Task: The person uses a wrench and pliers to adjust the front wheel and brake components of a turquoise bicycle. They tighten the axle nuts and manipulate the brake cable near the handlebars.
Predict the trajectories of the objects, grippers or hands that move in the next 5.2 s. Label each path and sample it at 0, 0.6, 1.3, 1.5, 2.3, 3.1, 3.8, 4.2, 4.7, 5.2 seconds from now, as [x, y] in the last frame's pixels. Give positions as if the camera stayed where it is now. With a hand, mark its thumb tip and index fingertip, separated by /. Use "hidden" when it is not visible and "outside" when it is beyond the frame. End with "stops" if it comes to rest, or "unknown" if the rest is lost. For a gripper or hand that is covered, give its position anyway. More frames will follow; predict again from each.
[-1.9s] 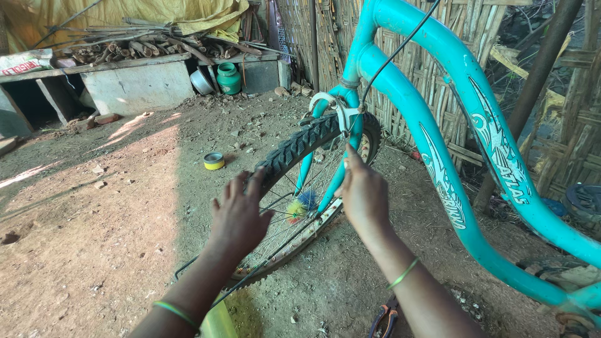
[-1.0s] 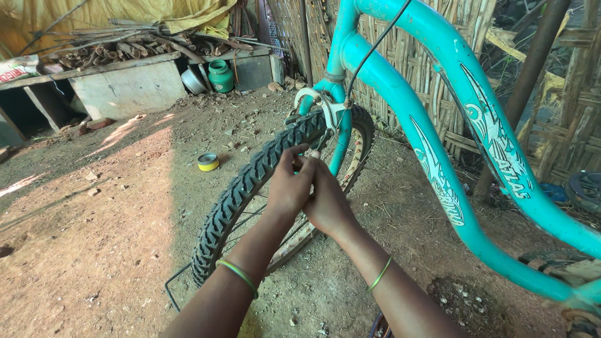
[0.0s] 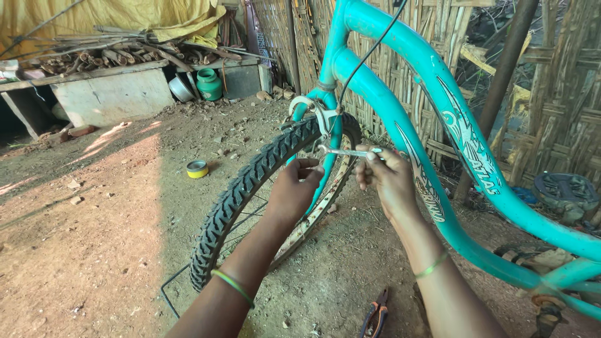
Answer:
silver wrench: [347, 152] [326, 154] [354, 145] [349, 148] [331, 154] [345, 148] [346, 137] [343, 139] [321, 163] [357, 143]
left hand: [321, 171]/[313, 165] [303, 179]/[296, 179] [314, 208]/[312, 184] [297, 192]/[298, 172] [303, 199]/[301, 174] [293, 200]/[287, 197] [294, 201]/[293, 192] [295, 199]/[297, 188] [298, 196]/[296, 190] [298, 202]/[291, 202]
right hand: [367, 152]/[357, 145] [367, 151]/[337, 152] [363, 158]/[358, 158] [359, 150]/[358, 145] [332, 167]/[333, 167] [357, 155]/[356, 152] [352, 142]/[354, 141] [349, 138]/[348, 137] [320, 171]/[319, 178] [362, 151]/[358, 142]

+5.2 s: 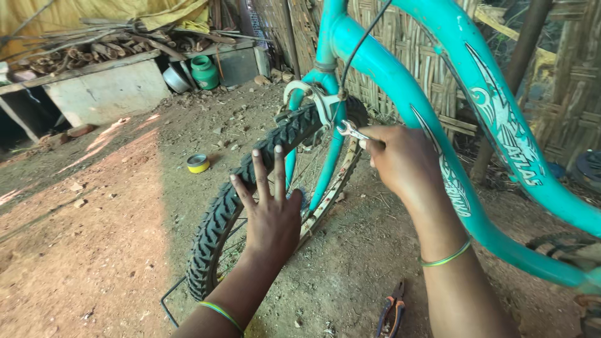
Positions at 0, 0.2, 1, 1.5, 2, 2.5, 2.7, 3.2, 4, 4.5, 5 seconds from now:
silver wrench: [359, 135] [350, 137] [341, 168] [340, 169] [335, 188] [351, 138] [347, 135] [344, 138] [328, 137] [331, 139] [332, 138]
left hand: [296, 206]/[289, 206] [295, 207]/[289, 205] [331, 185]/[302, 148] [320, 188]/[320, 192] [306, 193]/[303, 176] [282, 213]/[264, 153] [283, 214]/[266, 153] [286, 214]/[269, 152] [282, 215]/[263, 154] [283, 218]/[268, 157] [283, 219]/[269, 160]
right hand: [365, 143]/[360, 133] [354, 144]/[351, 138] [341, 146]/[327, 147] [365, 143]/[369, 123] [346, 198]/[336, 196] [369, 145]/[358, 136] [359, 136]/[351, 130] [357, 137]/[355, 141] [336, 147]/[332, 146] [335, 142]/[338, 151] [334, 143]/[336, 154]

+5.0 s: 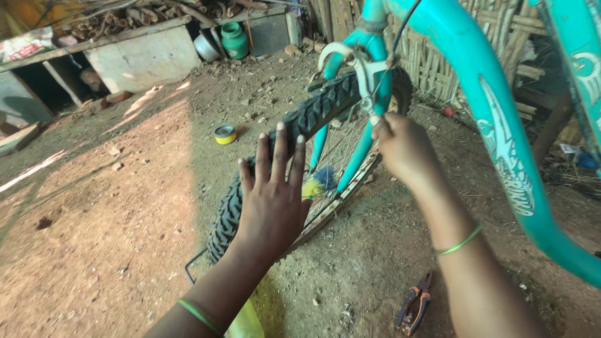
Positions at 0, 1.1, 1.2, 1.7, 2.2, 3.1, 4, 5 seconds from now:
silver wrench: [372, 115] [374, 112] [377, 112] [376, 115] [364, 120] [375, 119] [365, 126] [426, 107]
left hand: [311, 202]/[300, 136] [288, 200]/[269, 135] [287, 203]/[271, 136] [291, 203]/[273, 138] [281, 208]/[262, 145] [286, 210]/[269, 144] [281, 213]/[264, 145] [271, 215]/[266, 146]
right hand: [374, 119]/[374, 132] [379, 116]/[377, 138] [382, 116]/[378, 138] [382, 118]/[378, 139] [371, 125]/[365, 144] [380, 125]/[377, 145] [369, 130]/[367, 149] [437, 121]/[424, 142]

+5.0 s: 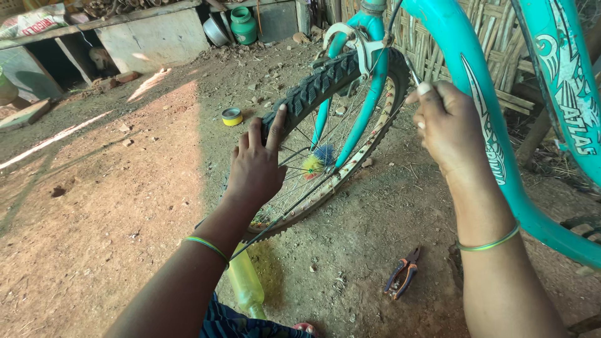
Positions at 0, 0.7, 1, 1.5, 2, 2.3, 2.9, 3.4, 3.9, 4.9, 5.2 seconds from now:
silver wrench: [413, 75] [387, 90] [375, 85] [374, 82] [375, 84] [371, 85] [371, 86] [377, 84] [377, 84] [369, 77] [366, 80]
right hand: [421, 87]/[411, 105] [395, 95]/[394, 89] [381, 88]/[380, 83] [377, 83]/[377, 81] [384, 86]/[387, 103] [375, 86]/[385, 100] [376, 89]/[388, 102] [401, 100]/[402, 102] [381, 91]/[377, 105] [371, 82]/[389, 94] [373, 81]/[386, 93]

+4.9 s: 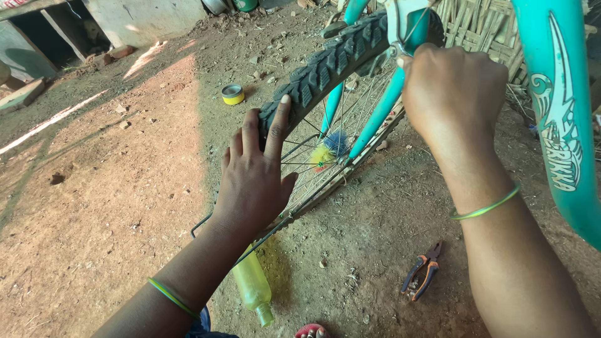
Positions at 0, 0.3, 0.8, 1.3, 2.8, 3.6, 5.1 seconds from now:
silver wrench: [402, 54] [396, 58] [400, 54] [398, 56] [409, 56] [406, 53] [369, 167]
left hand: [293, 178]/[281, 100] [284, 180]/[279, 104] [290, 184]/[268, 107] [265, 179]/[268, 116] [273, 185]/[279, 122] [295, 200]/[283, 119] [282, 200]/[280, 128]
right hand: [404, 61]/[427, 77] [407, 60]/[422, 76] [402, 60]/[421, 75] [415, 65]/[424, 68] [432, 67]/[443, 67] [428, 58]/[437, 66] [375, 179]/[370, 182]

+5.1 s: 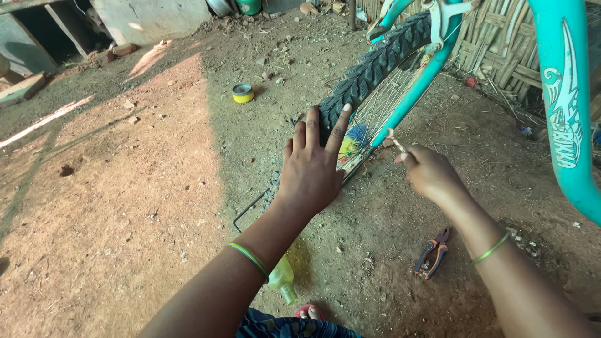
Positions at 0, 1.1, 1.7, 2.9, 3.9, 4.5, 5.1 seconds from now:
silver wrench: [401, 148] [440, 143] [393, 175] [392, 190] [392, 160] [338, 170] [337, 194]
left hand: [335, 170]/[346, 105] [339, 170]/[352, 106] [331, 174]/[341, 110] [335, 170]/[348, 104] [366, 196]/[358, 160] [334, 183]/[327, 191] [343, 198]/[325, 207]
right hand: [407, 158]/[400, 161] [441, 134]/[433, 126] [396, 178]/[388, 172] [393, 192]/[387, 186] [405, 153]/[394, 148] [388, 174]/[392, 166] [415, 256]/[437, 252]

